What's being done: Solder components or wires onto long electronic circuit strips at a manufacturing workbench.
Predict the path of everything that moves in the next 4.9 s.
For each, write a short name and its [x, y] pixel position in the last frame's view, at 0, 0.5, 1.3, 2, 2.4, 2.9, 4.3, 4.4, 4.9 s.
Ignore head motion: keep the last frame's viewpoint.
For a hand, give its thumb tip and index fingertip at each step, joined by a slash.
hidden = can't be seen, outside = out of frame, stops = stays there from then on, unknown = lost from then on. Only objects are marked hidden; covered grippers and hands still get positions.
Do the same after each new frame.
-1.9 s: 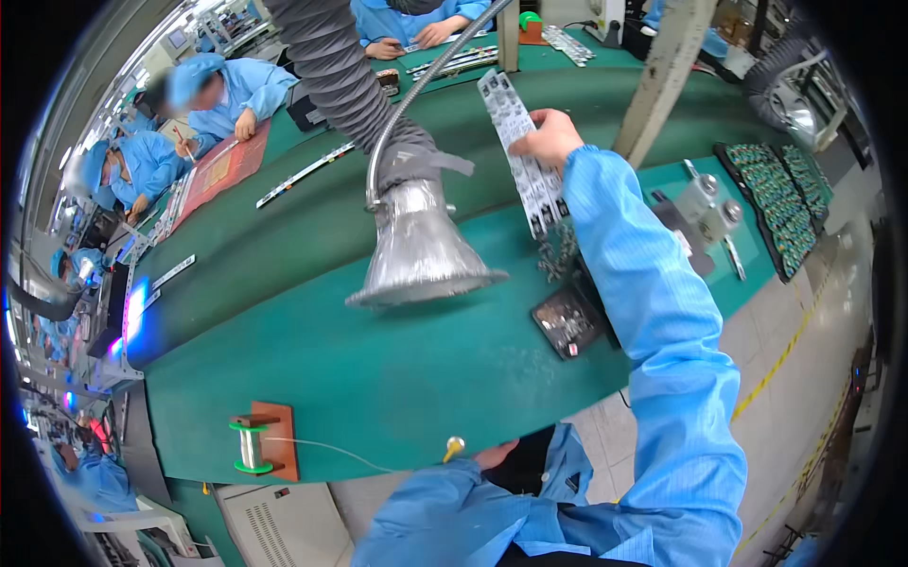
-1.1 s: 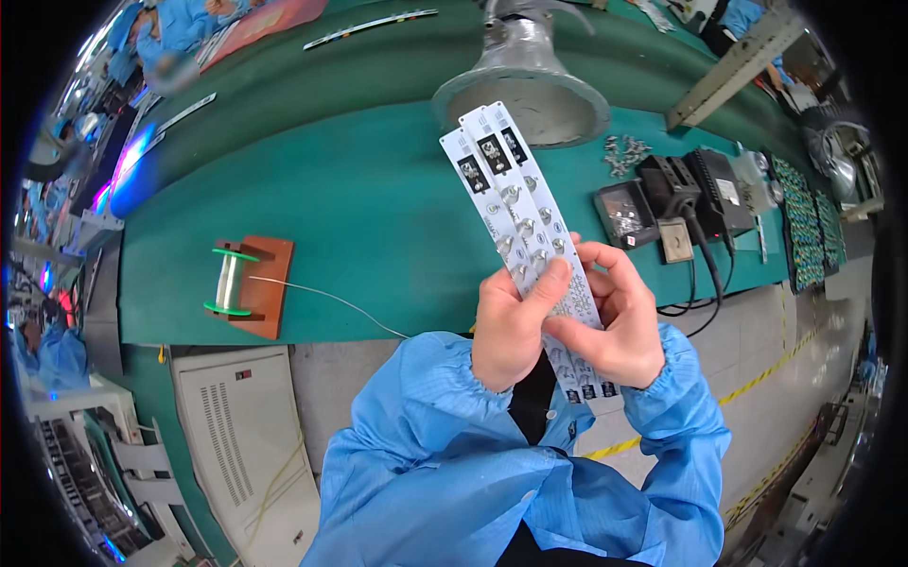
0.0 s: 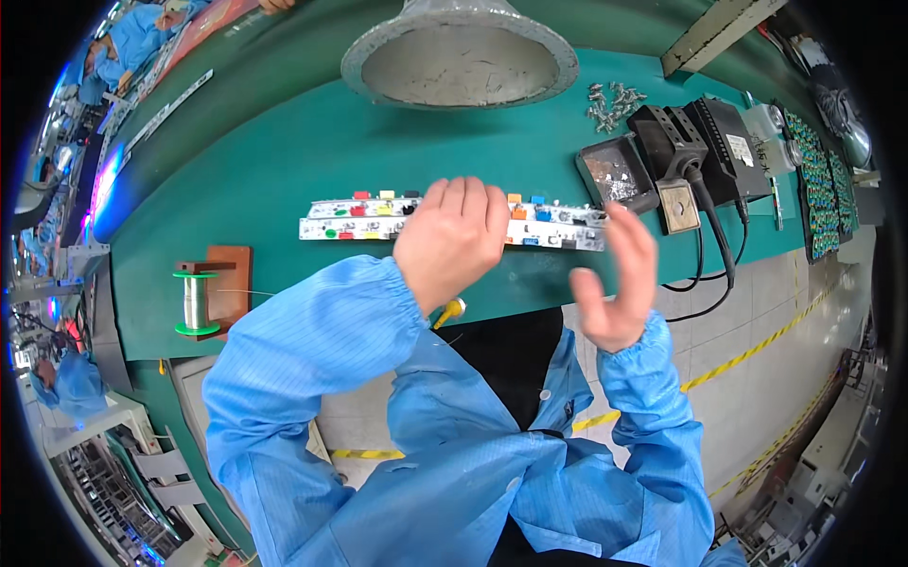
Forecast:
long white circuit strip: [454, 211] [462, 232] [468, 230] [456, 230] stops
long white circuit strip: [454, 223] [458, 251] [456, 261] stops
long white circuit strip: [451, 232] [453, 273] [455, 294] [455, 294] [455, 294] [460, 284] [458, 300] stops
black-handled soldering iron: [701, 189] [701, 189] [701, 189] [701, 189] [701, 189] [701, 189] [701, 189] [701, 189] [714, 201]
left hand: [469, 222]/[477, 201] [469, 270]/[492, 225] [333, 239]/[327, 237] [321, 256]/[315, 256] [319, 272]/[314, 274] [326, 287]/[320, 287] [343, 316]/[327, 306] [343, 319]/[332, 309] [347, 315]/[344, 304]
right hand: [586, 267]/[610, 218] [567, 274]/[548, 247] [572, 249]/[575, 222] [580, 246]/[583, 236] [597, 252]/[602, 235] [585, 263]/[592, 248] [573, 297]/[590, 287] [576, 298]/[592, 290] [749, 241]/[738, 219]

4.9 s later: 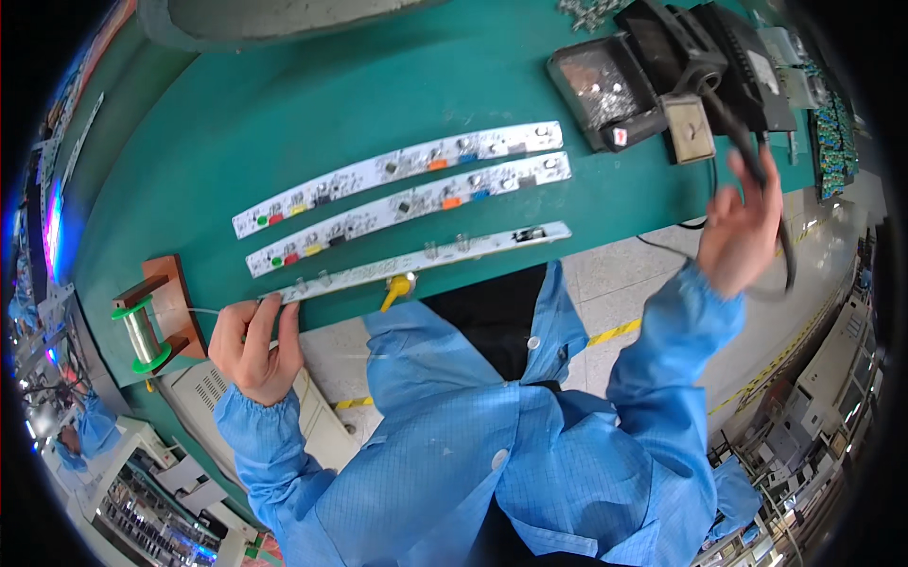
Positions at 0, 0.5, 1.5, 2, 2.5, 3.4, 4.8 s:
long white circuit strip: [411, 261] [411, 259] [449, 246] [446, 245] [443, 246] [457, 248] [471, 246]
black-handled soldering iron: [732, 128] [633, 214] [638, 215] [636, 213] [638, 212] [636, 216] [631, 214]
small metal spring: hidden hidden [539, 13] [546, 10] [549, 5] hidden [467, 242]
left hand: [284, 308]/[274, 300] [280, 303]/[277, 294] [538, 19]/[532, 8] [539, 9]/[532, 6] [545, 13]/outside [492, 32]/[492, 20] [449, 247]/[470, 228]
right hand: [774, 185]/[758, 153] [548, 267]/[610, 239] [518, 254]/[629, 242] [518, 253]/[625, 238] [522, 252]/[628, 237] [527, 248]/[629, 233] [536, 247]/[627, 239]

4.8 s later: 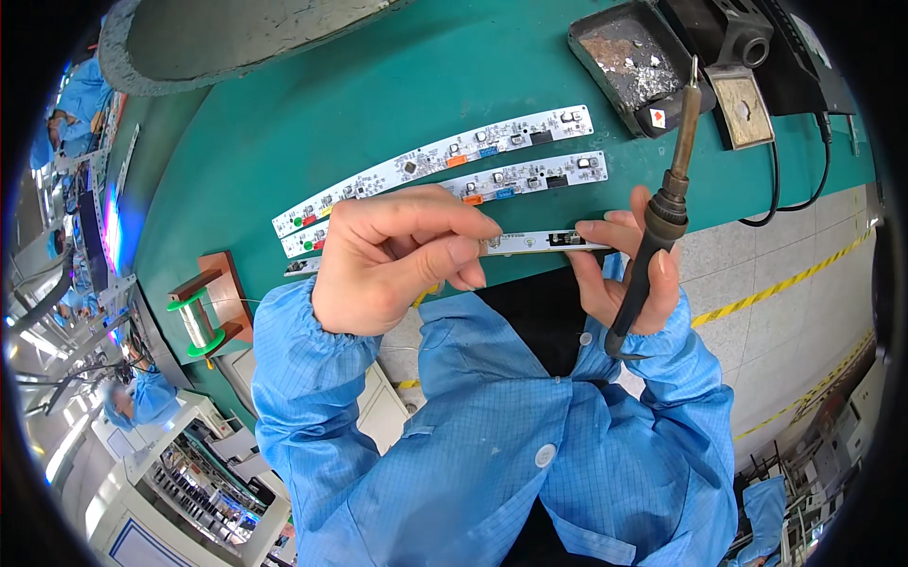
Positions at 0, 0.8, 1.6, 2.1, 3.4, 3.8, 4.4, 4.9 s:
long white circuit strip: [506, 242] [543, 241] [560, 240] [566, 240] [553, 241] stops
small metal spring: [485, 245] [526, 242] hidden hidden hidden hidden hidden hidden
left hand: [466, 251]/[488, 230] [472, 250]/[512, 248] [494, 249]/[537, 249] [502, 252]/[541, 249] [505, 250]/[531, 248] [507, 245]/[529, 247] [507, 247]/[528, 242] [506, 257]/[526, 250]

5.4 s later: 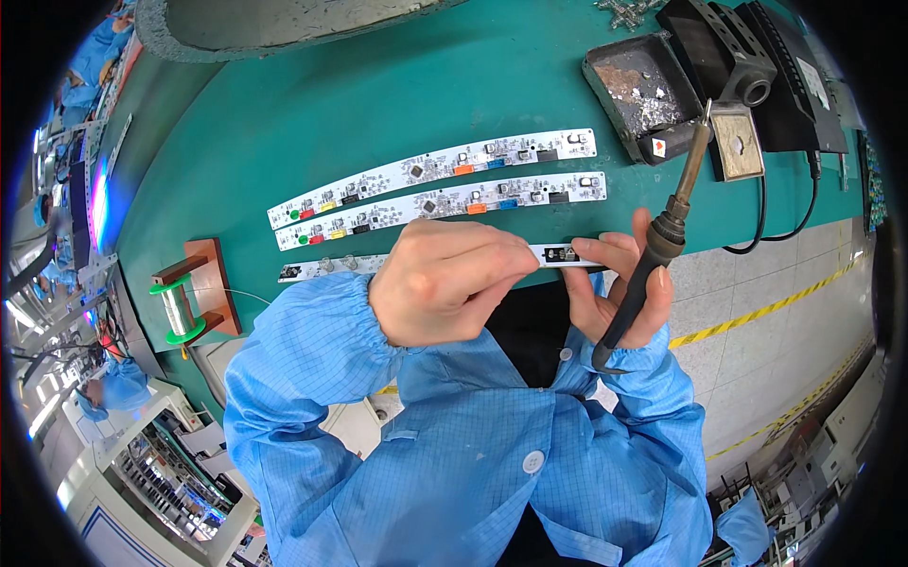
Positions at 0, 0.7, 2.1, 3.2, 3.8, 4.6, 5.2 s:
long white circuit strip: [545, 255] [394, 267] [417, 251] stops
black-handled soldering iron: [664, 237] [644, 182] [708, 231] [650, 251] [653, 248] [755, 231] [656, 224]
thin silver solder wire: [247, 293] [247, 293] [310, 300] [316, 289] [312, 292] [318, 290] [286, 288]
left hand: [506, 272]/[524, 261] [508, 263]/[525, 250] [494, 332]/[482, 335] [516, 283]/[506, 295] [520, 286]/[512, 284] [523, 288]/[512, 293] [571, 358]/[576, 337]
right hand: [571, 261]/[660, 267] [578, 242]/[639, 200] [719, 369]/[739, 252] [677, 266]/[668, 238] [682, 264]/[669, 234] [748, 316]/[763, 259] [612, 326]/[692, 250]

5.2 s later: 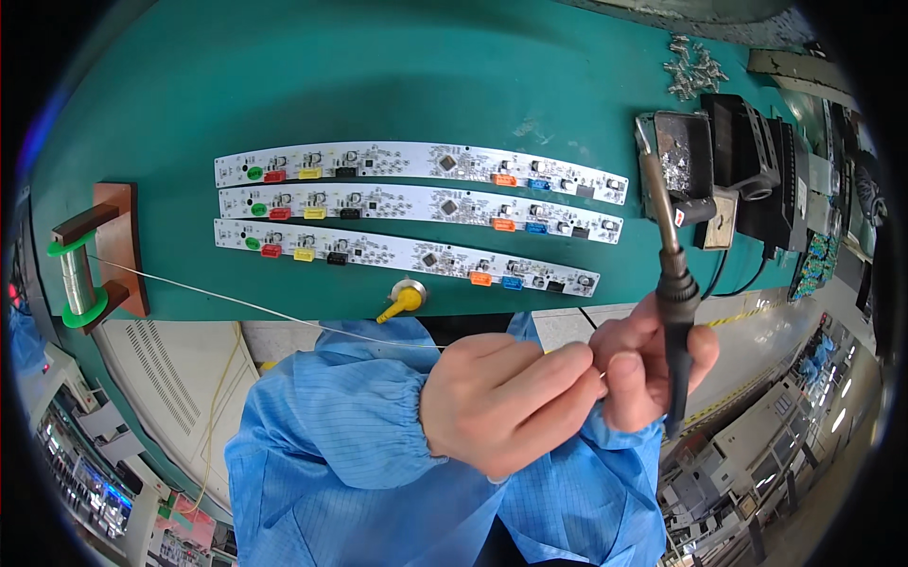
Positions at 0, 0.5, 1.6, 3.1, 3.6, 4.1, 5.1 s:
black-handled soldering iron: [677, 292] [590, 331] [550, 321] [665, 254] [665, 248] [663, 246] [715, 299]
thin silver solder wire: [291, 318] [233, 176] [238, 178] [246, 203] [248, 203] [248, 203] [239, 206]
left hand: [564, 390]/[583, 376] [431, 262]/[428, 268] [430, 258]/[428, 265] [521, 265]/[519, 274] [522, 260]/[525, 265] stops
right hand: [611, 367]/[706, 324] [564, 369]/[587, 366] [537, 359]/[565, 342] [696, 269]/[685, 244] [698, 267]/[684, 236] [695, 260]/[681, 233] [694, 352]/[712, 317]

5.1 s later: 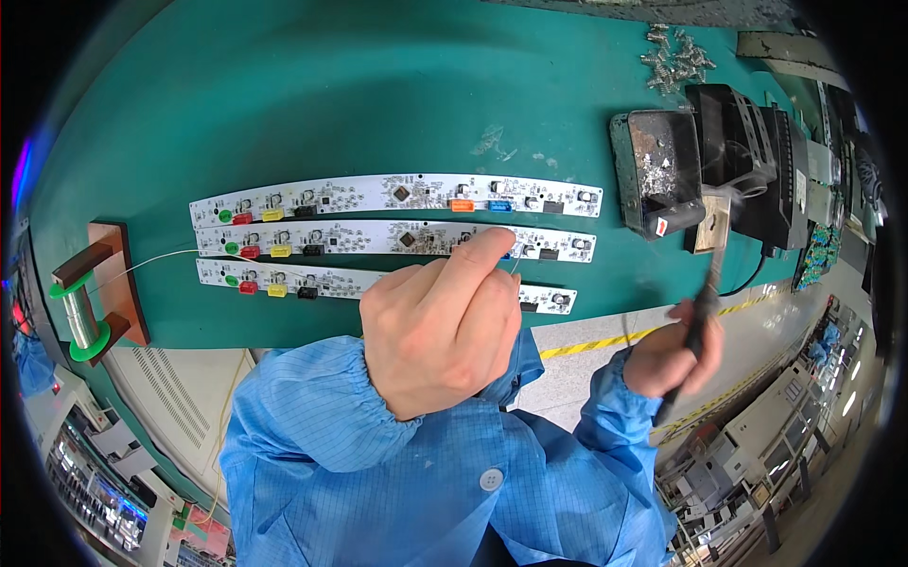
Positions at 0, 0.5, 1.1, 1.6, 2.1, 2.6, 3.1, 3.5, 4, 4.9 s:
black-handled soldering iron: [705, 305] [666, 230] [648, 225] [650, 222] [647, 222] [695, 255] [575, 342] [504, 313] [501, 307] [691, 318]
thin silver solder wire: [213, 251] [217, 237] [225, 235] [231, 233] [227, 236] [218, 237] [203, 189] [197, 183] [199, 185] [210, 299]
left hand: [497, 280]/[488, 287] [486, 258]/[496, 250] [488, 231]/[493, 231] [496, 232]/[493, 232] [493, 233]/[493, 228] [490, 237]/[489, 232] [415, 233]/[412, 228] [403, 232]/[395, 227] [407, 223]/[397, 222] [417, 395]/[419, 398]
right hand: [684, 362]/[703, 325] [714, 265]/[701, 231] [687, 241]/[674, 209] [690, 240]/[673, 207] [688, 242]/[672, 205] [728, 310]/[717, 266] [555, 401]/[581, 373] [500, 349]/[509, 335] [495, 358]/[522, 329] [640, 367]/[675, 324]

